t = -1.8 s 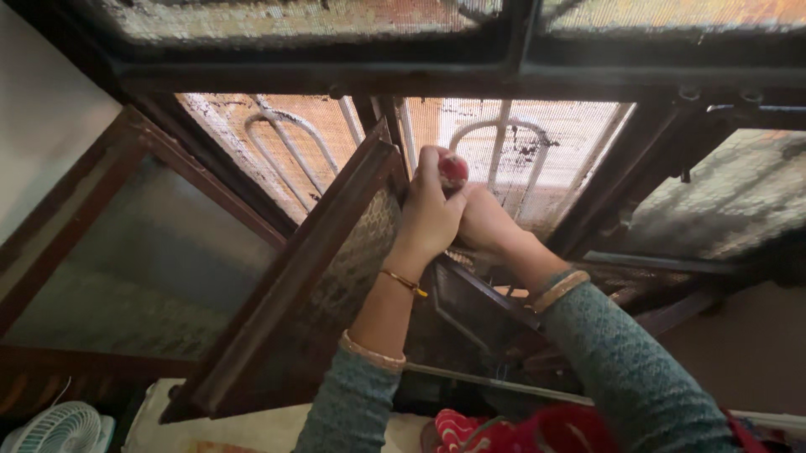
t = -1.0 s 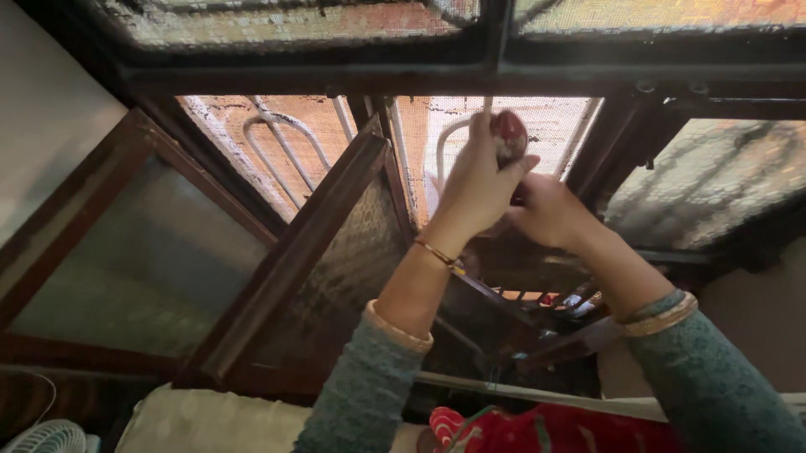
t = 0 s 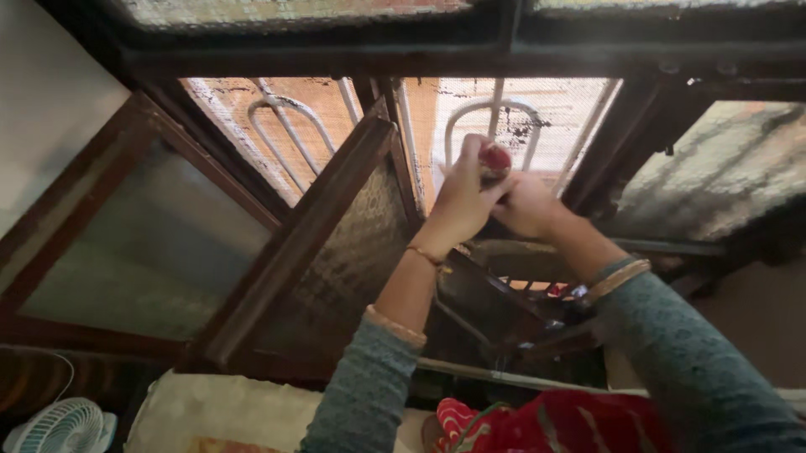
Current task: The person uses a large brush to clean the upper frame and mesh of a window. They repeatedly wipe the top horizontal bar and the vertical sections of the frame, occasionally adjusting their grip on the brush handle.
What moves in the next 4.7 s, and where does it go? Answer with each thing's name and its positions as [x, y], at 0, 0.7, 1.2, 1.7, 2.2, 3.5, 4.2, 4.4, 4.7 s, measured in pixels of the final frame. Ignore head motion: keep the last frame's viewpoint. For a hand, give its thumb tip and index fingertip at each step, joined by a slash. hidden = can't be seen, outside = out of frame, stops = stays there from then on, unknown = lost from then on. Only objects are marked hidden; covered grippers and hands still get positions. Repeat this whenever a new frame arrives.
wide paintbrush with red handle: [491, 170] [543, 148] [457, 179] [454, 170] [509, 168] [495, 204] [505, 226] [505, 239] [523, 241]
left hand: [514, 179]/[493, 148] [572, 164]/[549, 120] [470, 184]/[454, 148] [468, 178]/[448, 147] [522, 180]/[508, 143] [531, 350]/[506, 263] [494, 247]/[511, 217] [495, 265]/[510, 239] [514, 271]/[534, 241]
right hand: [486, 208]/[479, 193] [524, 199]/[517, 183] [443, 203]/[436, 194] [440, 200]/[435, 192] [495, 202]/[489, 188] [478, 278]/[473, 268] [492, 282]/[476, 259] [496, 296]/[480, 277] [514, 302]/[497, 278]

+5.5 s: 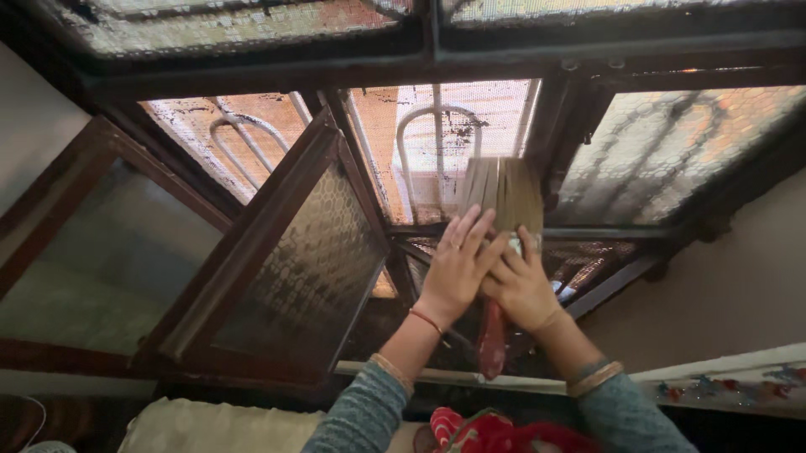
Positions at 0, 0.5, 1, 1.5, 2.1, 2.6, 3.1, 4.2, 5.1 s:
wide paintbrush with red handle: [500, 233] [502, 222] [503, 199] [496, 243] [502, 194] [507, 189] [502, 167] [508, 173] [418, 182]
left hand: [488, 258]/[504, 230] [492, 247]/[505, 220] [488, 221]/[501, 199] [458, 257]/[443, 207] [479, 219]/[489, 208] [506, 205]/[503, 187] [503, 196]/[506, 182] [512, 201]/[510, 191] [443, 202]/[443, 197]
right hand: [487, 284]/[477, 267] [488, 279]/[477, 261] [484, 251]/[475, 233] [482, 294]/[476, 288] [487, 241]/[481, 229] [501, 238]/[499, 220] [486, 209]/[486, 198] [477, 211]/[493, 192] [437, 225]/[447, 207]

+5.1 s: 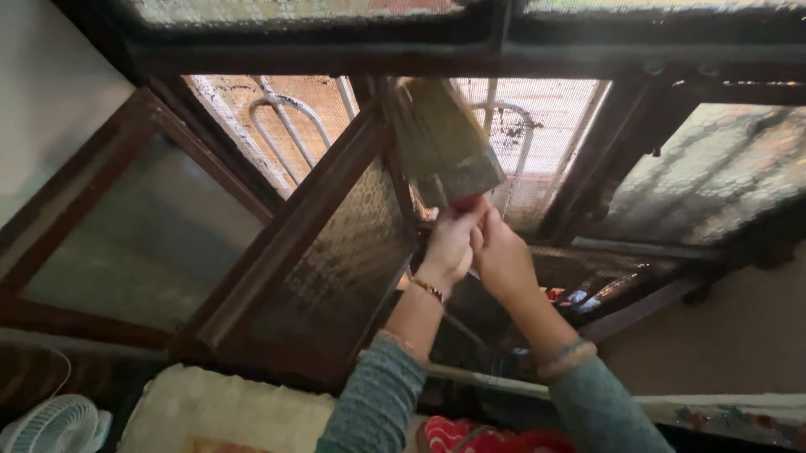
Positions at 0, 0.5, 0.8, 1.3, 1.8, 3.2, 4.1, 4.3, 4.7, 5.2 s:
wide paintbrush with red handle: [456, 179] [482, 271] [476, 211] [451, 249] [474, 230] [522, 228] [551, 202] [541, 233] [523, 268] [543, 226]
left hand: [480, 202]/[480, 197] [507, 297]/[511, 297] [496, 241]/[499, 250] [472, 276]/[472, 279] [475, 254]/[485, 273] [531, 253]/[530, 270] [561, 231]/[552, 240] [553, 254]/[550, 267] [534, 282]/[531, 298] [555, 251]/[555, 260]
right hand: [472, 226]/[483, 207] [502, 321]/[516, 330] [493, 280]/[505, 250] [456, 314]/[460, 308] [472, 308]/[489, 274] [513, 301]/[523, 271] [537, 288]/[549, 255] [530, 307]/[542, 278] [521, 327]/[525, 306] [535, 309]/[544, 274]

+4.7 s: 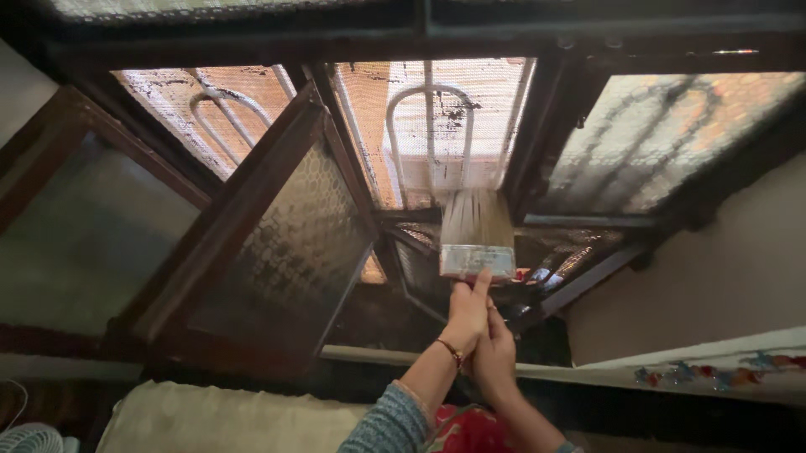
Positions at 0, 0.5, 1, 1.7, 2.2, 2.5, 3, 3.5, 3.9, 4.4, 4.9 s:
wide paintbrush with red handle: [477, 258] [486, 214] [479, 227] [487, 187] [479, 245] [478, 228] [472, 219] [451, 219] [442, 190] [437, 251] [409, 187]
left hand: [488, 270]/[487, 286] [497, 237]/[499, 246] [486, 247]/[486, 256] [498, 216]/[493, 229] [489, 258]/[480, 266] [489, 242]/[479, 246] [479, 236]/[484, 251] [461, 236]/[466, 261] [449, 207]/[452, 238] [444, 260]/[451, 277] [415, 201]/[420, 217]
right hand: [478, 316]/[482, 295] [483, 294]/[491, 260] [475, 296]/[484, 270] [482, 274]/[493, 240] [481, 301]/[481, 286] [479, 290]/[481, 270] [470, 291]/[482, 260] [452, 293]/[461, 261] [441, 265]/[452, 234] [440, 308]/[446, 287] [414, 260]/[426, 220]

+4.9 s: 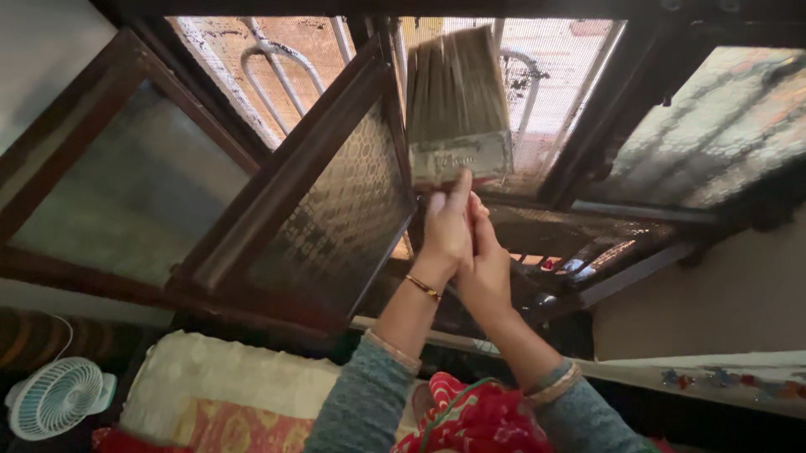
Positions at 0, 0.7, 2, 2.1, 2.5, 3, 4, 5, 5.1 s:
wide paintbrush with red handle: [461, 156] [463, 192] [458, 198] [463, 199] [524, 234] [493, 194] [547, 162] [524, 214] [540, 192]
left hand: [465, 171]/[467, 189] [464, 206]/[477, 233] [454, 224]/[479, 235] [459, 221]/[481, 233] [519, 238]/[552, 238] [499, 210]/[501, 234] [558, 187]/[534, 183] [536, 234]/[521, 238] [552, 215]/[534, 217]
right hand: [461, 232]/[476, 192] [471, 258]/[481, 231] [484, 259]/[499, 240] [490, 260]/[510, 244] [545, 287]/[557, 276] [496, 267]/[506, 233] [522, 244]/[529, 212] [515, 287]/[515, 265] [522, 269]/[523, 244]

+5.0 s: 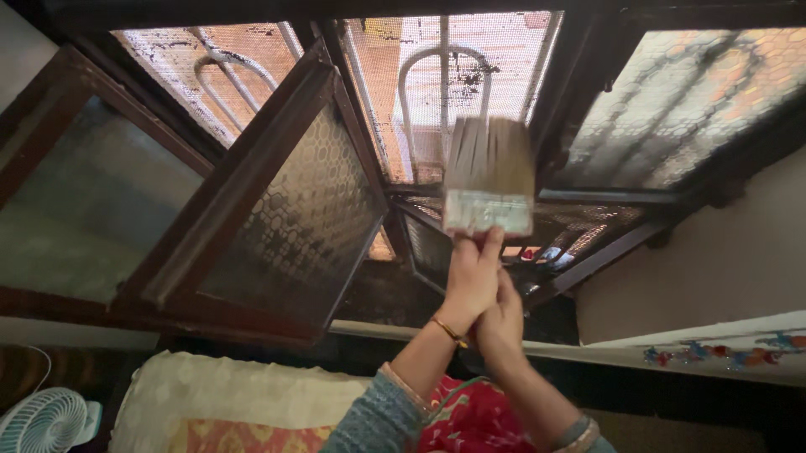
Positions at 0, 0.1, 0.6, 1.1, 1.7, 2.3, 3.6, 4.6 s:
wide paintbrush with red handle: [487, 210] [499, 188] [509, 178] [489, 242] [480, 146] [463, 244] [493, 234] [475, 195]
left hand: [498, 229]/[486, 234] [510, 210]/[496, 212] [520, 203]/[508, 207] [498, 255]/[492, 266] [494, 169]/[497, 185] [471, 254]/[474, 279] [500, 249]/[493, 265] [481, 210]/[481, 240]
right hand: [482, 282]/[482, 260] [486, 264]/[487, 239] [500, 253]/[502, 226] [489, 290]/[481, 283] [471, 227]/[480, 193] [468, 286]/[465, 282] [490, 291]/[486, 280] [470, 263]/[478, 236]

